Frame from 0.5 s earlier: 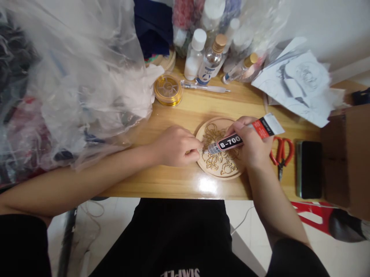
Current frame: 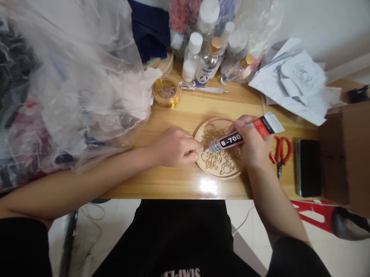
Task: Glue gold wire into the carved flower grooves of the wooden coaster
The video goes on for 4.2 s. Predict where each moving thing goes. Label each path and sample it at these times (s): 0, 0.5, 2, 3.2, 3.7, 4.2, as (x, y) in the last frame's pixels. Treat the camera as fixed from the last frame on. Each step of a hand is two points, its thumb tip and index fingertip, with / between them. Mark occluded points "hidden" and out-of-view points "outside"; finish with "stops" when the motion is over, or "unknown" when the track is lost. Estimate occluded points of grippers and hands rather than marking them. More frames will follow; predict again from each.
B-7000 glue tube: (243, 135) (242, 137) (271, 122) (259, 124) (270, 121) (269, 132)
small white glue cap: hidden hidden (188, 141) (187, 115) stops
right hand: (235, 121)/(234, 132) (232, 122)/(231, 135) (287, 100)/(272, 116) (276, 98)/(268, 118) (281, 105)/(269, 119) (284, 110)/(265, 126)

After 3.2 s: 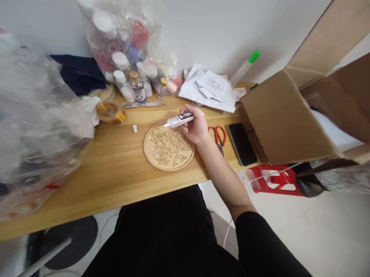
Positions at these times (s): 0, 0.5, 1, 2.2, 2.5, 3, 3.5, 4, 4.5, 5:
B-7000 glue tube: (184, 119) (184, 114) (183, 121) (176, 130) (176, 130) (177, 130) (178, 129) (183, 122) (187, 118) (190, 113)
small white glue cap: (135, 129) (135, 129) (135, 129) (135, 129) (135, 129) (135, 129) (135, 129) (135, 129) (139, 128) (143, 128)
right hand: (186, 99)/(185, 112) (185, 102)/(184, 113) (183, 105)/(181, 117) (170, 123)/(171, 129) (170, 123)/(171, 129) (171, 122)/(172, 129) (172, 122)/(173, 129) (182, 110)/(181, 118) (187, 104)/(185, 114) (192, 94)/(189, 110)

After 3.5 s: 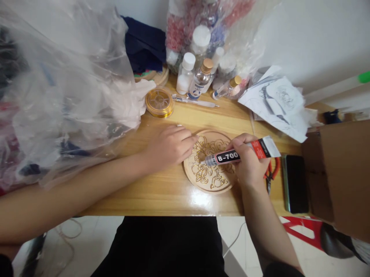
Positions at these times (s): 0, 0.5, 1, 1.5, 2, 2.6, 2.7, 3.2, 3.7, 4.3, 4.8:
B-7000 glue tube: (240, 154) (244, 146) (239, 140) (243, 134) (236, 134) (235, 135) stops
small white glue cap: (180, 125) (180, 125) (185, 129) (192, 134) (199, 139) stops
left hand: (195, 145)/(196, 141) (195, 144)/(199, 139) (178, 127)/(171, 126) (207, 132)/(202, 129) (209, 136)/(201, 136) (209, 137)/(201, 136) stops
right hand: (232, 141)/(232, 150) (254, 130)/(248, 141) (270, 127)/(260, 138) (285, 116)/(266, 134) (276, 114)/(248, 131) (273, 115)/(246, 132) (272, 115)/(245, 132) (274, 114)/(246, 132) (271, 114)/(246, 132) (268, 118)/(244, 133) (266, 119)/(242, 132)

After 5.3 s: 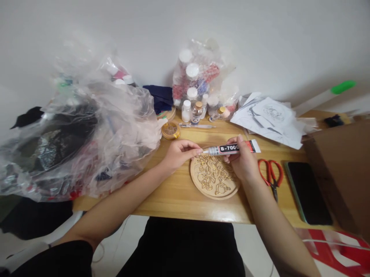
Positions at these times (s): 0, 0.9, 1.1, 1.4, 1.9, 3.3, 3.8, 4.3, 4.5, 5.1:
B-7000 glue tube: (230, 148) (209, 135) stops
small white glue cap: (200, 152) (187, 142) (184, 140) (181, 138) stops
black tweezers: hidden (244, 170) (244, 170) (244, 170) (243, 170) (229, 145) (221, 161) (219, 161) (221, 159) (227, 155)
left hand: (204, 151)/(200, 151) (208, 141)/(203, 138) (205, 141)/(200, 138) (207, 150)/(207, 147) (203, 150)/(202, 152) (197, 144)/(203, 144) (197, 144)/(202, 144) (198, 145)/(203, 145) (200, 148)/(202, 149) (203, 155)/(200, 159)
right hand: (238, 135)/(229, 145) (270, 135)/(261, 140) (256, 159)/(254, 156) (245, 168)/(242, 166) (242, 168)/(239, 166) (222, 148)/(215, 144) (209, 166)/(206, 160) (205, 164)/(204, 163) (208, 162)/(207, 160) (214, 157)/(214, 154)

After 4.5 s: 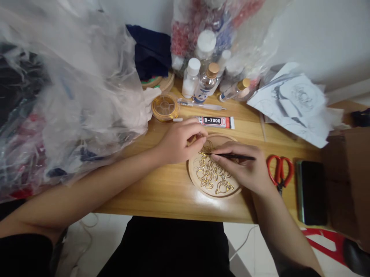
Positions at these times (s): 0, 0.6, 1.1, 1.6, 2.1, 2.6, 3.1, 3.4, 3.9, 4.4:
black tweezers: (231, 156) (243, 152) (242, 160) (247, 160) (247, 162) (250, 162) (251, 156) (250, 152) (248, 154) (247, 154)
left hand: (205, 138)/(208, 140) (207, 148)/(202, 152) (207, 149)/(201, 155) (207, 149)/(200, 157) (208, 152)/(197, 159) (208, 153)/(196, 163) (209, 146)/(198, 158) (209, 147)/(203, 152) (209, 146)/(201, 151) (208, 147)/(200, 152)
right hand: (213, 158)/(212, 156) (223, 153)/(224, 150) (224, 161)/(220, 154) (228, 163)/(224, 156) (227, 165)/(222, 159) (228, 167)/(226, 159) (226, 158)/(228, 151) (226, 152)/(228, 148) (224, 154)/(227, 153) (223, 155)/(225, 153)

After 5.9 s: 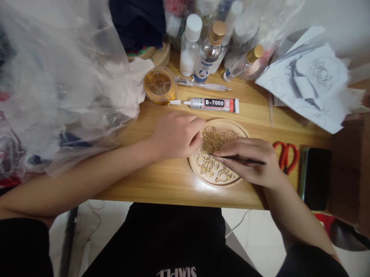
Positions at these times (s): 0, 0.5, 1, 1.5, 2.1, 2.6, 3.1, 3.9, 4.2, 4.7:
black tweezers: (239, 158) (230, 164) (224, 164) (225, 161) (227, 156) (226, 155) (227, 156) (228, 156) (234, 150) (241, 154)
left hand: (200, 133)/(203, 129) (209, 131)/(211, 129) (209, 130)/(210, 129) (208, 129)/(210, 130) (208, 130)/(208, 132) (208, 130)/(208, 132) (208, 129)/(208, 132) (207, 130)/(208, 132) (208, 130)/(208, 131) (207, 129)/(210, 127)
right hand: (220, 161)/(216, 159) (213, 164)/(209, 159) (209, 163)/(204, 159) (209, 162)/(205, 157) (208, 160)/(205, 155) (206, 158)/(206, 155) (207, 159)/(205, 155) (208, 159)/(206, 155) (212, 153)/(212, 149) (214, 156)/(211, 147)

